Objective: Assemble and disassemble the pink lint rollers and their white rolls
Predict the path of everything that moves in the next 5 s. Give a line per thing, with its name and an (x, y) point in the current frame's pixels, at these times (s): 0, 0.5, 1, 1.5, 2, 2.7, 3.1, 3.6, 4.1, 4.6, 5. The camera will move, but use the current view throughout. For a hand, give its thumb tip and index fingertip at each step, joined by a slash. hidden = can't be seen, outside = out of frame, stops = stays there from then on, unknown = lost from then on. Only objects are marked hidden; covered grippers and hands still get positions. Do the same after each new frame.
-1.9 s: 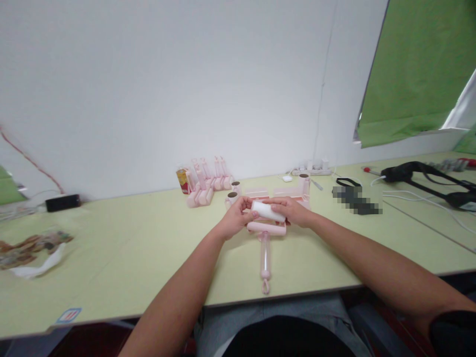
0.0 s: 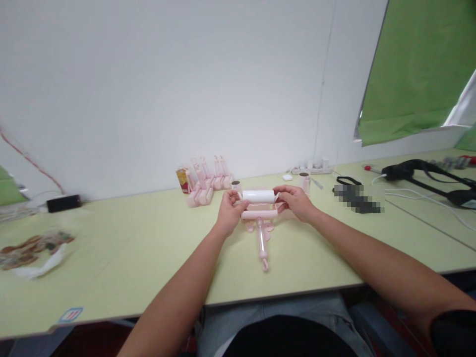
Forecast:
pink lint roller frame: (260, 214) (258, 209) (258, 209) (264, 221) (268, 253) (262, 247) (261, 235) (264, 233) (268, 228) (266, 220) (259, 205)
white lint roll: (258, 196) (256, 193) (255, 192) (265, 203) (281, 236) (275, 228) (269, 215) (271, 215) (310, 177) (314, 195) (311, 195)
clear pink handle tube: (262, 239) (264, 234) (261, 234) (261, 248) (243, 276) (239, 270) (239, 261) (248, 260) (258, 258) (261, 249) (271, 228)
pink heart-shaped handle tip: (265, 264) (268, 260) (267, 259) (259, 278) (217, 302) (213, 297) (219, 291) (234, 290) (248, 291) (258, 280) (283, 253)
round pink end cap: (277, 196) (289, 202) (291, 216) (291, 222) stops
round pink end cap: hidden hidden hidden hidden (264, 214) (300, 212) (305, 219) stops
left hand: (249, 201)/(239, 195) (246, 199)/(234, 194) (244, 198)/(233, 193) (254, 205)/(244, 197) (266, 226)/(267, 214) (259, 220)/(262, 207) (254, 211)/(255, 201) (258, 211)/(256, 203) (260, 211)/(256, 201) (255, 206)/(252, 201) (244, 198)/(239, 198)
right hand: (278, 196)/(274, 192) (292, 210)/(295, 211) (299, 221)/(298, 220) (279, 197)/(278, 200) (270, 211)/(264, 208) (302, 210)/(303, 211) (311, 218)/(313, 220) (275, 203)/(268, 201) (306, 180)/(309, 160) (311, 199)/(313, 184) (288, 197)/(286, 208)

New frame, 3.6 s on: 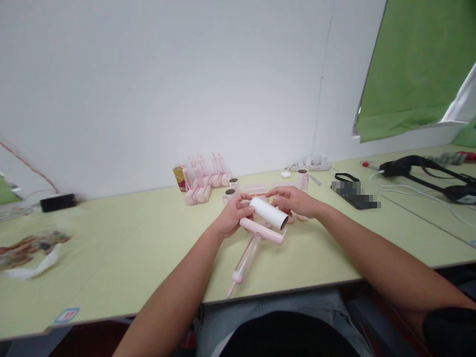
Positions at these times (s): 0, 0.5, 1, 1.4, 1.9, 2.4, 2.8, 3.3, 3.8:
pink lint roller frame: (262, 231) (266, 225) (264, 218) (257, 202) (258, 213) (261, 223) (259, 215) (283, 194) (302, 211)
white lint roll: (269, 213) (308, 174) (313, 192) stops
clear pink handle tube: (246, 258) (256, 256) (259, 247) (269, 226) (272, 213) (273, 221) (275, 213) (288, 227) (293, 238)
pink heart-shaped handle tip: (232, 289) (247, 289) (256, 278) (282, 250) hidden hidden hidden hidden hidden
left hand: (256, 209)/(255, 200) (258, 209)/(254, 198) (253, 204)/(250, 198) (241, 196)/(237, 196) (252, 207)/(253, 201) (265, 221)/(274, 216) (264, 213)/(269, 208) (276, 204)/(274, 207) (293, 211)/(293, 209)
right hand: (274, 201)/(267, 199) (305, 178)/(307, 157) (310, 196)/(312, 181) (286, 194)/(285, 205) (274, 218)/(272, 219) (270, 229)/(266, 232) (278, 220)/(285, 218) (291, 236)/(290, 229) (298, 251)/(292, 241)

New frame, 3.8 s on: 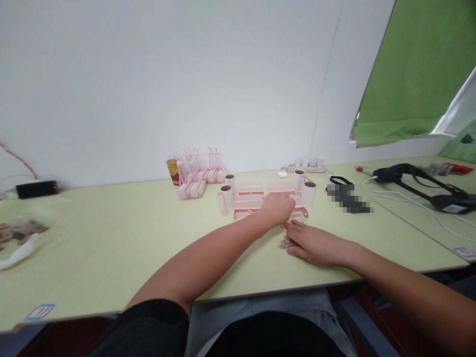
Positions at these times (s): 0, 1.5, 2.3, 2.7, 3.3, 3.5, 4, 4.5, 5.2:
clear pink handle tube: (286, 239) (269, 213) (253, 203) (270, 199) (296, 192) (308, 199) (316, 204) (313, 203) (310, 201)
pink heart-shaped handle tip: hidden (275, 209) (304, 181) (317, 204) (316, 202) (318, 202) (322, 206) (321, 206) (315, 208)
left hand: (287, 212)/(287, 209) (272, 217)/(266, 210) (263, 215)/(265, 206) (269, 226)/(282, 220) (300, 202)/(297, 189) (315, 196)/(304, 181) (323, 201)/(308, 176) (324, 205)/(308, 180) (214, 141)/(206, 137)
right hand: (291, 251)/(285, 241) (270, 203)/(275, 214) (296, 184)/(305, 190) (316, 207)/(317, 209) (317, 206)/(315, 199) (316, 208)/(315, 200) (314, 212)/(318, 206) (314, 209)/(318, 201) (327, 198)/(331, 195)

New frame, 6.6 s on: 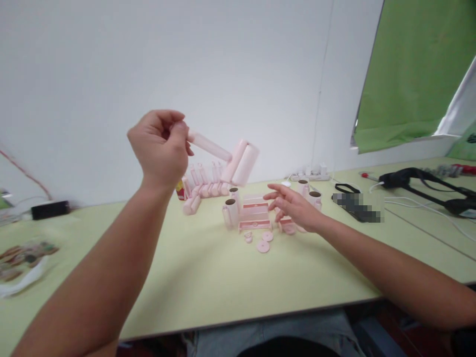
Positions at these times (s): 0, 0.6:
pink lint roller with cover: (234, 159) (289, 182)
left hand: (183, 124)/(186, 120) (260, 229)/(253, 224)
right hand: (274, 202)/(268, 189) (305, 185)/(299, 184)

